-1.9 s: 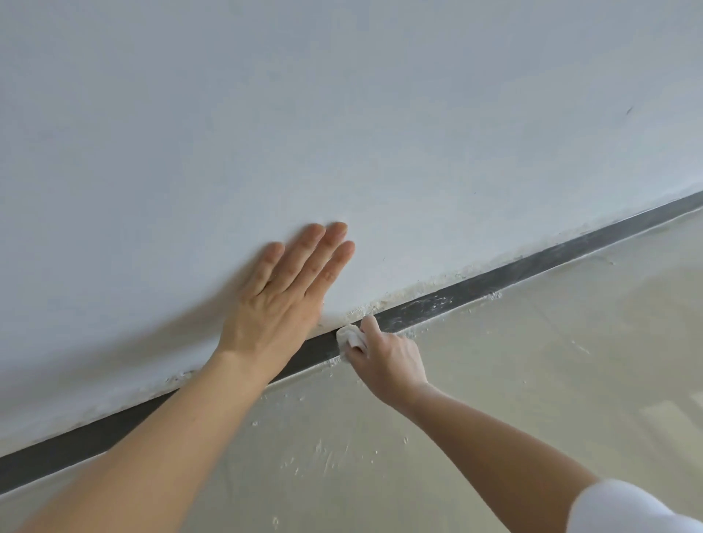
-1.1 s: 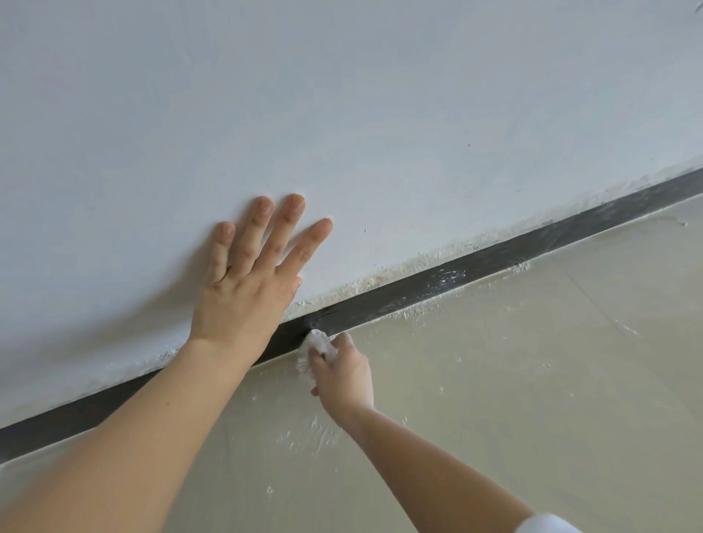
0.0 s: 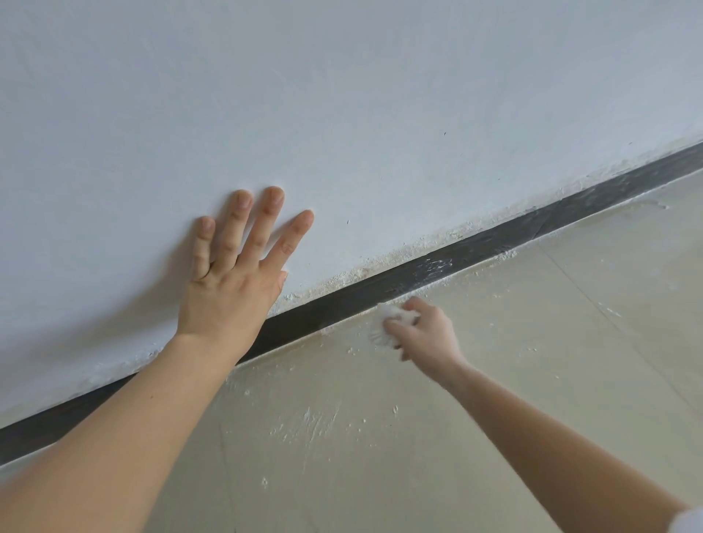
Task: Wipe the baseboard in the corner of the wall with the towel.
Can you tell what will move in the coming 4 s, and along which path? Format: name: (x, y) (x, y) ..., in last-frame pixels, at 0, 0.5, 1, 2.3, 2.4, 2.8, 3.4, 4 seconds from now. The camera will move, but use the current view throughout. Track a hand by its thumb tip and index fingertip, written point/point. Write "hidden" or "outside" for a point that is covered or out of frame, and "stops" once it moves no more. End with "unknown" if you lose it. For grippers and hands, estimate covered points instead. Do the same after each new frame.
crumpled white towel: (390, 323) (369, 296) (291, 350) (432, 274) (461, 266) (413, 294) (495, 264) (432, 268)
left hand: (278, 262)/(303, 213) (274, 261)/(302, 211) (286, 262)/(333, 210) (349, 236)/(407, 196) stops
right hand: (391, 328)/(396, 327) (368, 293)/(384, 295) (297, 351)/(305, 353) (432, 269)/(446, 280) (463, 260)/(472, 269) (409, 294)/(431, 306) (498, 259)/(505, 274) (429, 265)/(448, 273)

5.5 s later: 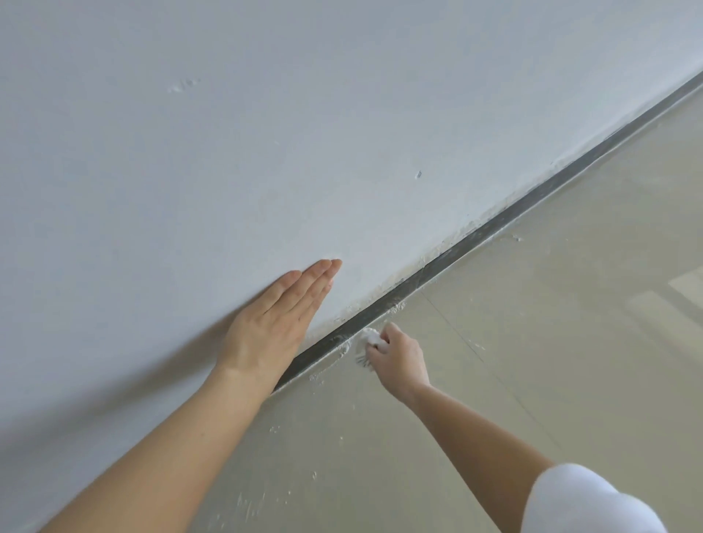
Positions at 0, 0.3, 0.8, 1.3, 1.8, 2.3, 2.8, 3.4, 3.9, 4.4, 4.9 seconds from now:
crumpled white towel: (370, 343) (400, 301) (473, 287) (484, 277) (404, 305) (455, 267) (370, 319) (454, 270) (360, 334) (401, 320) (437, 281)
left hand: (290, 313)/(336, 278) (285, 313)/(337, 283) (335, 298)/(374, 256) (389, 264)/(429, 218) (388, 263)/(418, 226) (370, 264)/(413, 227) (371, 266)/(412, 233) (362, 267)/(411, 233) (365, 269)/(411, 235) (363, 265)/(410, 235) (368, 263)/(413, 236)
right hand: (377, 346)/(386, 353) (405, 297)/(408, 308) (480, 278)/(489, 289) (487, 271)/(489, 270) (403, 309)/(415, 301) (454, 265)/(462, 276) (379, 342)/(392, 322) (454, 270)/(467, 279) (357, 331)/(379, 339) (403, 322)/(416, 330) (441, 282)/(451, 288)

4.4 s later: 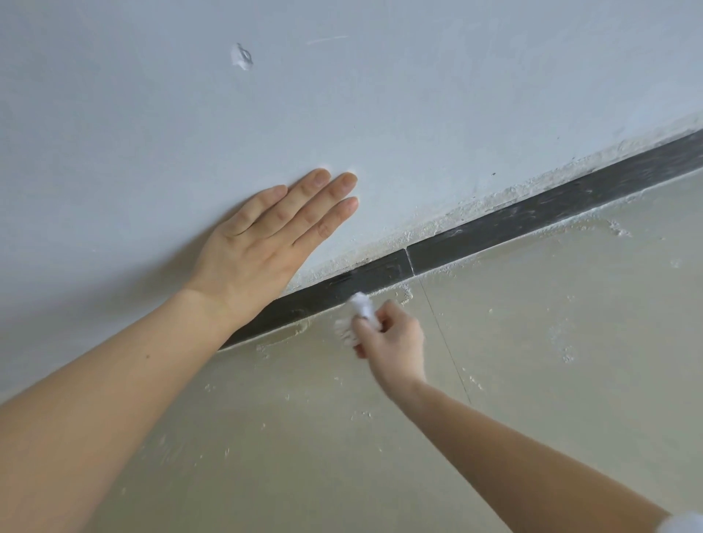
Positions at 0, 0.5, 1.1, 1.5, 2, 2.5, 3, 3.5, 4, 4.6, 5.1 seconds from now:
crumpled white towel: (358, 314) (428, 273) (448, 249) (574, 216) (390, 277) (582, 219) (461, 264) (637, 208) (554, 213) (548, 215) (679, 181)
left hand: (293, 229)/(349, 194) (293, 228)/(352, 195) (352, 226)/(414, 175) (351, 226)/(415, 173) (346, 234)/(414, 175) (373, 238)/(430, 173) (410, 226)/(464, 165) (415, 229)/(463, 165) (406, 225)/(462, 163) (416, 225)/(465, 163) (491, 206)/(565, 146)
right hand: (361, 317)/(373, 334) (436, 275)/(446, 288) (448, 233)/(466, 252) (589, 209)/(595, 228) (392, 270)/(417, 292) (587, 223)/(599, 248) (470, 258)/(480, 268) (653, 207)/(653, 211) (552, 212)/(574, 222) (551, 218)/(575, 229) (695, 164)/outside

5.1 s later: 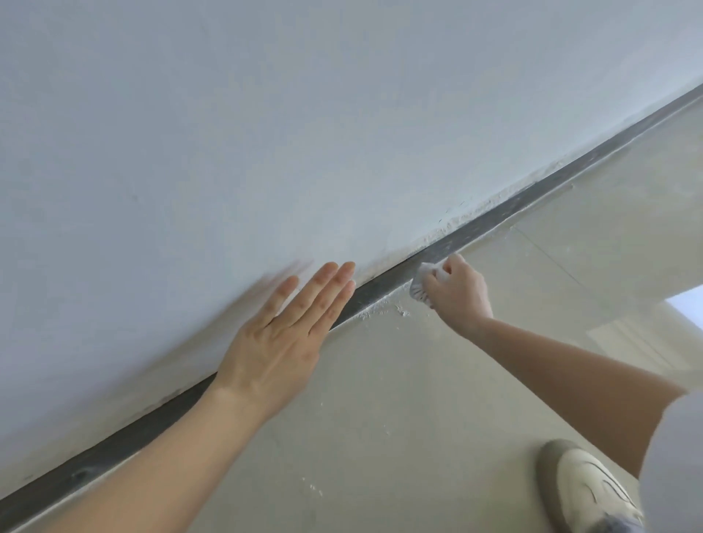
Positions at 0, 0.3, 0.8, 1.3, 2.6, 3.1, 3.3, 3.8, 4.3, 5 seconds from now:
crumpled white towel: (426, 281) (391, 288) (462, 253) (420, 279) (380, 312) (473, 253) (461, 285) (447, 262) (431, 265) (514, 228)
left hand: (302, 320)/(347, 274) (354, 271)/(392, 222) (360, 269)/(387, 223) (368, 276)/(388, 224) (369, 280)/(385, 225) (373, 280)/(387, 224) (377, 279)/(391, 222) (373, 281)/(386, 223) (378, 282)/(388, 223) (429, 237)/(460, 183)
right hand: (431, 270)/(442, 281) (387, 287)/(404, 289) (461, 249)/(474, 258) (425, 279)/(428, 282) (384, 310)/(389, 313) (477, 252)/(473, 252) (466, 277)/(467, 280) (450, 263)/(455, 262) (429, 267)/(441, 271) (514, 225)/(522, 236)

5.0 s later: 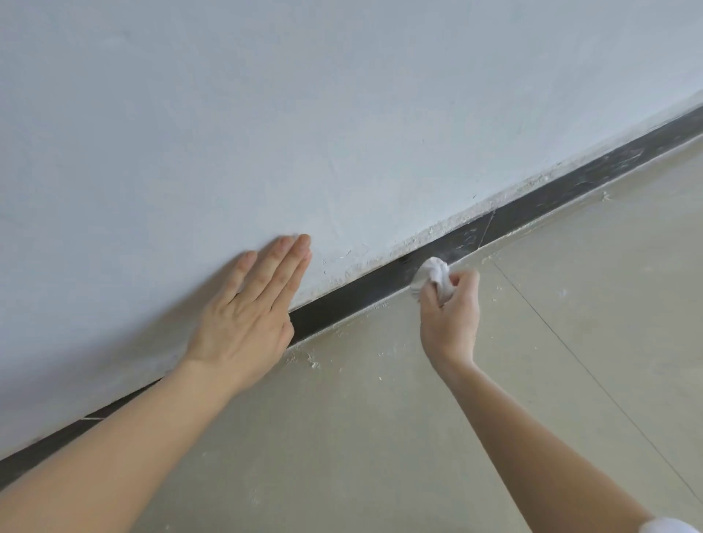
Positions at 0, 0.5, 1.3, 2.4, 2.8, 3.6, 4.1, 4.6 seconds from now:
crumpled white towel: (433, 278) (447, 258) (415, 282) (514, 230) (488, 234) (586, 202) (686, 126) (567, 211)
left hand: (279, 300)/(301, 241) (362, 240)/(400, 188) (365, 237)/(403, 185) (363, 239)/(399, 184) (416, 210)/(458, 147) (453, 184)/(497, 127) (520, 165)/(555, 103) (544, 147)/(594, 97)
right hand: (433, 273)/(443, 288) (447, 258)/(454, 265) (421, 285)/(419, 282) (517, 228)/(523, 237) (495, 235)/(502, 237) (600, 199)/(607, 207) (701, 116)/outside (574, 208)/(582, 213)

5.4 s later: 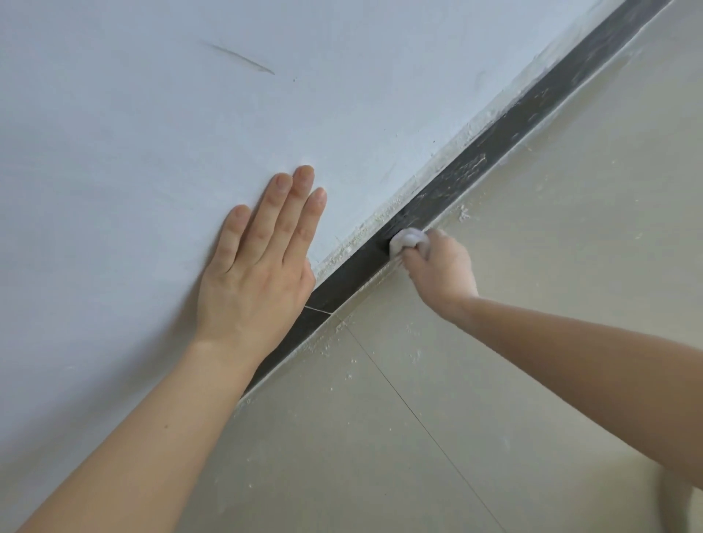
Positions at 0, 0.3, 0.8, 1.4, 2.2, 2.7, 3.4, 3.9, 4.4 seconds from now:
crumpled white towel: (408, 243) (398, 268) (444, 216) (407, 222) (448, 208) (449, 210) (460, 183) (507, 162) (569, 79)
left hand: (296, 245)/(318, 184) (298, 247)/(319, 186) (294, 250)/(319, 186) (294, 253)/(318, 185) (344, 220)/(367, 151) (385, 202)/(405, 124) (406, 189)/(409, 118) (446, 144)/(463, 66) (460, 127)/(478, 48)
right hand: (413, 244)/(412, 256) (398, 269)/(402, 282) (444, 217)/(446, 230) (406, 219)/(430, 230) (454, 213)/(448, 210) (456, 210)/(464, 216) (465, 185)/(484, 188) (513, 160)/(522, 169) (576, 73)/(596, 83)

